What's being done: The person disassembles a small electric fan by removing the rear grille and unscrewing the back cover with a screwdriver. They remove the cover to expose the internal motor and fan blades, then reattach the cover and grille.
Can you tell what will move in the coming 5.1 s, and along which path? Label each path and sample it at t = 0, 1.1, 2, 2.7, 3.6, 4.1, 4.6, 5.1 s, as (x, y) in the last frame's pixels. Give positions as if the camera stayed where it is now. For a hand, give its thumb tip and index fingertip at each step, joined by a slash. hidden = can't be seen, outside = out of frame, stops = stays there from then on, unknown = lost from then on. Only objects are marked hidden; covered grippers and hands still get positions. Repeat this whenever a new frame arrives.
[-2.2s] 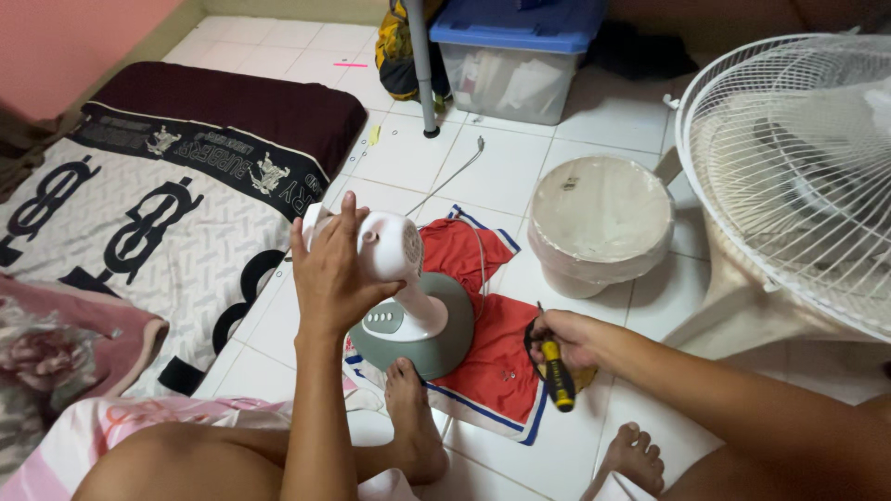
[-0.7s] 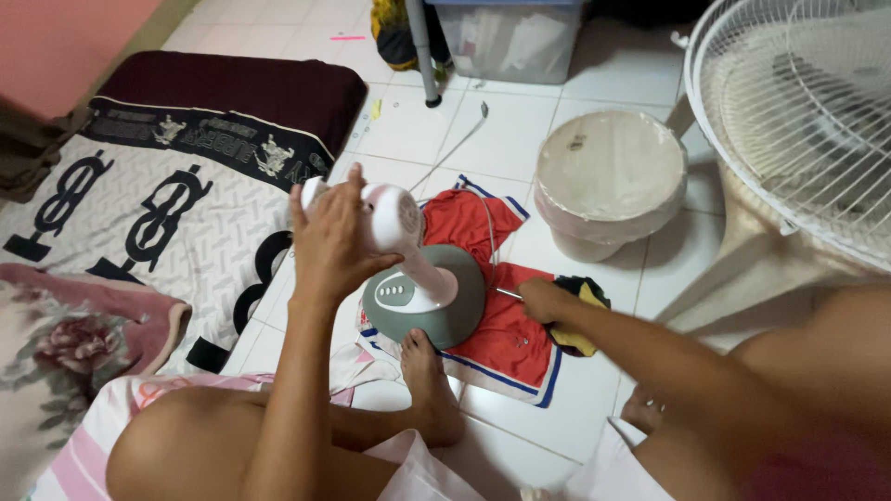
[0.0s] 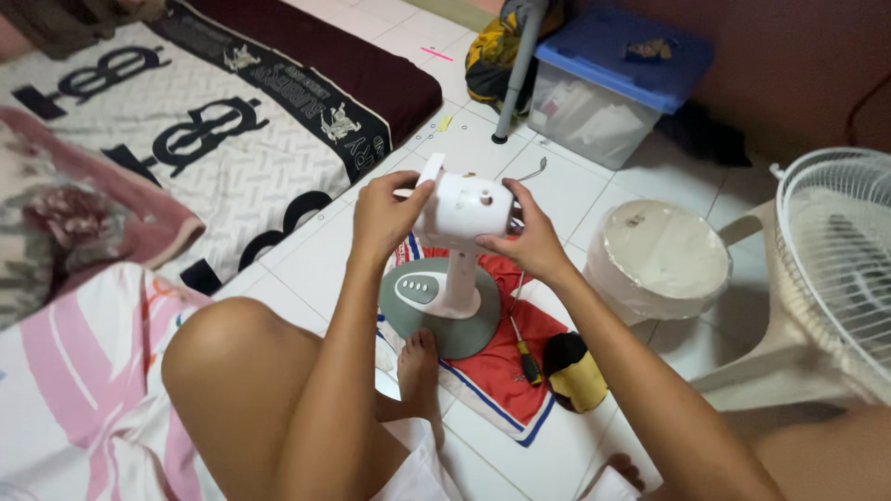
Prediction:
small white fan with gray-green base: (457, 248) (437, 252) (446, 237) (450, 219) (474, 219) (477, 229) (453, 241) (467, 237)
white slotted plastic motor cover plate: (429, 178) (417, 176) (422, 175) (425, 175) (432, 167) (429, 178) (405, 176) (417, 159)
left hand: (433, 188)/(418, 178) (423, 188)/(410, 160) (427, 197)/(418, 168) (426, 195)/(421, 170) (432, 183)/(427, 161) (442, 275)/(420, 254) (468, 242)/(460, 229) (474, 241)/(472, 224)
right hand: (477, 242)/(502, 181) (476, 237)/(500, 178) (488, 239)/(506, 208) (492, 256)/(512, 222) (466, 248)/(508, 223) (479, 248)/(514, 215) (465, 249)/(498, 219) (470, 240)/(507, 212)

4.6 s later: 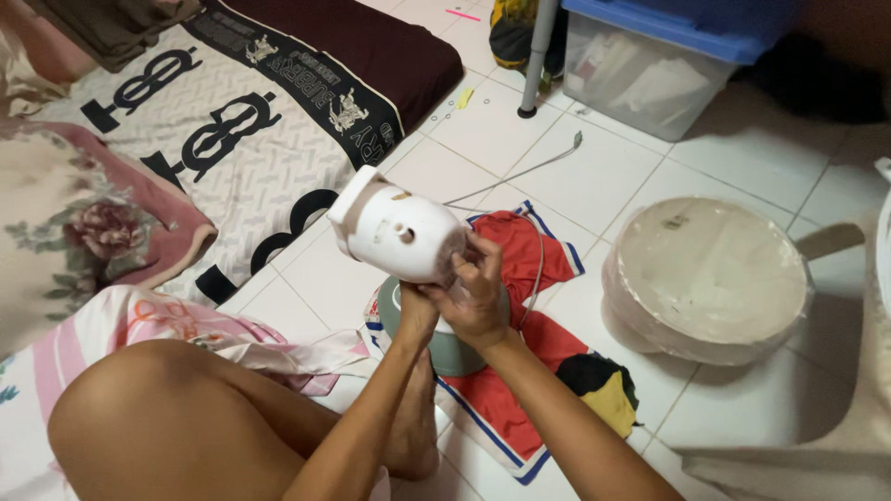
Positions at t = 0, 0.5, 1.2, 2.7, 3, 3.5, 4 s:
small white fan with gray-green base: (418, 271) (429, 269) (426, 229) (405, 223) stops
white slotted plastic motor cover plate: (354, 199) (357, 182) (371, 120) (349, 124) stops
left hand: (446, 265)/(440, 247) (451, 265)/(451, 242) (454, 225)/(445, 203) (426, 206)/(437, 200) (427, 205)/(438, 201) (441, 209)/(444, 206) (437, 229)/(434, 213)
right hand: (421, 288)/(453, 255) (418, 282)/(456, 251) (421, 205)/(428, 176) (370, 215)/(390, 138) (372, 213)/(391, 137) (362, 218)/(384, 139) (368, 208)/(388, 128)

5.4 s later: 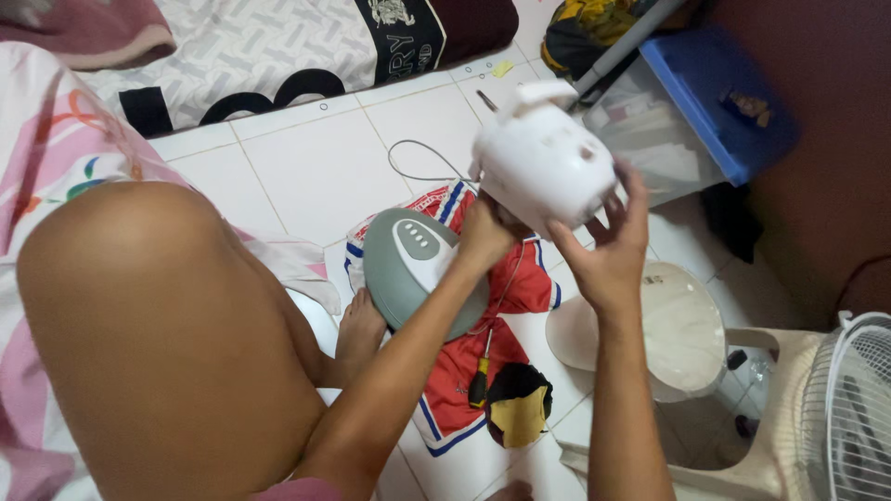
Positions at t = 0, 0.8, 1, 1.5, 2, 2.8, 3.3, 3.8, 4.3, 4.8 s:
small white fan with gray-green base: (501, 209) (491, 246) (495, 255) (496, 241) (485, 239) (484, 244) (497, 246) (522, 255) (589, 263) (652, 298)
white slotted plastic motor cover plate: (532, 97) (538, 157) (556, 164) (500, 60) (324, 177) (497, 370) (618, 478) (618, 478) hidden hidden
left hand: (539, 223)/(508, 180) (528, 204)/(555, 82) (516, 217)/(584, 157) (446, 176)/(518, 101) (437, 145)/(500, 37) (470, 395)/(521, 345) (506, 258)/(474, 215) (535, 234)/(515, 196) (648, 234)/(616, 227) (705, 282)/(667, 234)
right hand: (548, 223)/(620, 160) (521, 267)/(585, 201) (516, 264)/(585, 198) (520, 259)/(588, 191) (526, 263)/(592, 186) (517, 255)/(587, 177) (513, 259)/(614, 217) (546, 259)/(635, 182) (714, 170)/outside (835, 210)/outside

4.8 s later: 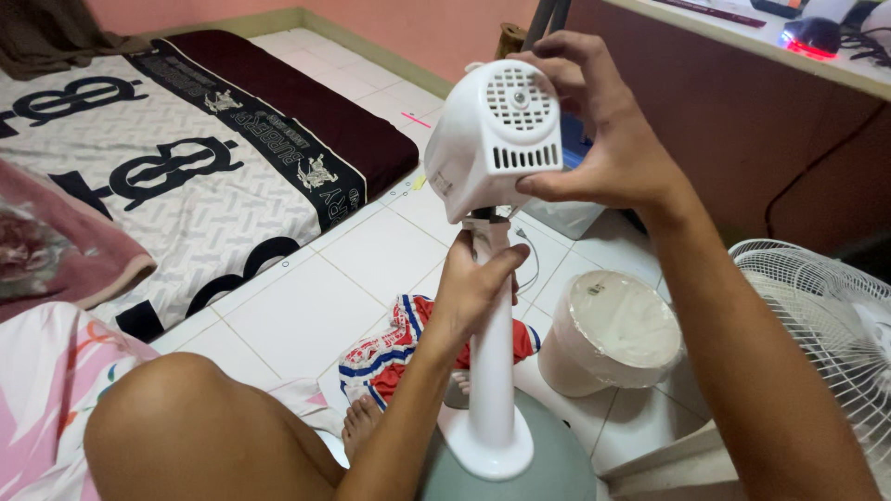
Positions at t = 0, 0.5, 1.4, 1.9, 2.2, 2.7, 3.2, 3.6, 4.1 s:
small white fan with gray-green base: (491, 271) (505, 268) (510, 269) (504, 255) (509, 249) (507, 250) (506, 247) (508, 253) (504, 256)
left hand: (523, 251)/(505, 235) (538, 240)/(524, 242) (542, 254)/(531, 251) (541, 262)/(514, 225) (545, 264)/(510, 215) (546, 265)/(510, 215) (548, 269)/(504, 224) (547, 271)/(494, 221) (546, 272)/(501, 223)
right hand: (523, 187)/(545, 56) (539, 173)/(543, 55) (536, 208)/(536, 101) (551, 236)/(576, 127) (554, 249)/(596, 136) (554, 255)/(615, 141) (558, 265)/(625, 164) (567, 267)/(637, 162) (558, 275)/(629, 169)

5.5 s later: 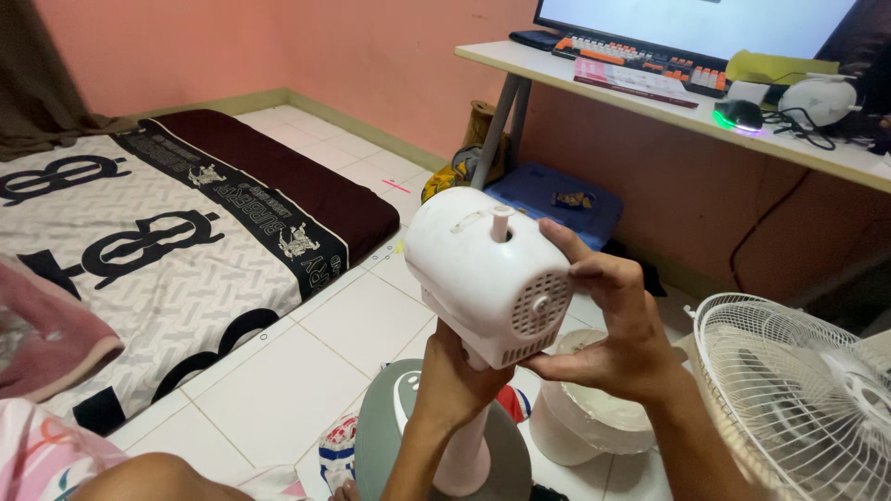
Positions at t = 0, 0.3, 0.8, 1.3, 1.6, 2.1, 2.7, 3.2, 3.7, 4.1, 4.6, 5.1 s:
small white fan with gray-green base: (476, 341) (477, 346) (470, 351) (445, 351) (430, 366) (419, 384) (426, 378) (425, 377) (421, 370) (424, 371) (422, 371) (430, 381)
left hand: (514, 359)/(475, 305) (517, 364)/(479, 313) (519, 372)/(497, 331) (483, 367)/(460, 320) (466, 373)/(452, 340) (449, 395)/(434, 361) (341, 327)/(341, 317) (385, 290)/(402, 310) (405, 313)/(404, 316) (411, 323)/(405, 319) stops
right hand: (523, 359)/(577, 271) (519, 366)/(574, 283) (504, 382)/(559, 291) (482, 386)/(501, 302) (468, 377)/(468, 326) (456, 375)/(459, 324) (457, 369)/(463, 312) (453, 370)/(458, 313) (452, 366)/(455, 311) (453, 364)/(457, 313) (454, 373)/(466, 319) outside

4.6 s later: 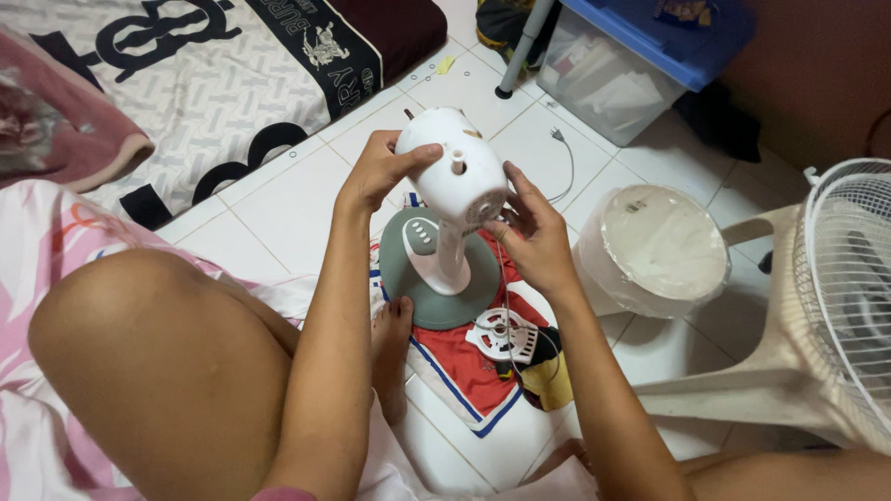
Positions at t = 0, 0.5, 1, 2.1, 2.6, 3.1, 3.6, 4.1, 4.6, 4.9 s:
small white fan with gray-green base: (450, 218) (459, 229) (456, 233) (464, 235) (465, 237) stops
yellow and black screwdriver: (504, 369) (504, 369) (516, 366) (588, 295) (588, 293) (584, 287) (580, 295) (593, 295) (582, 291) (587, 291)
left hand: (436, 155)/(436, 153) (434, 159)/(434, 161) (436, 160)/(435, 162) (456, 162)/(449, 165) stops
right hand: (486, 225)/(509, 164) (503, 383)/(509, 381) (504, 363)/(519, 367) (588, 320)/(599, 289) (587, 317)/(598, 285) (577, 317)/(594, 289) (591, 296)/(575, 308) (575, 303)/(580, 294) (571, 289)/(573, 303) (566, 299)/(578, 293)

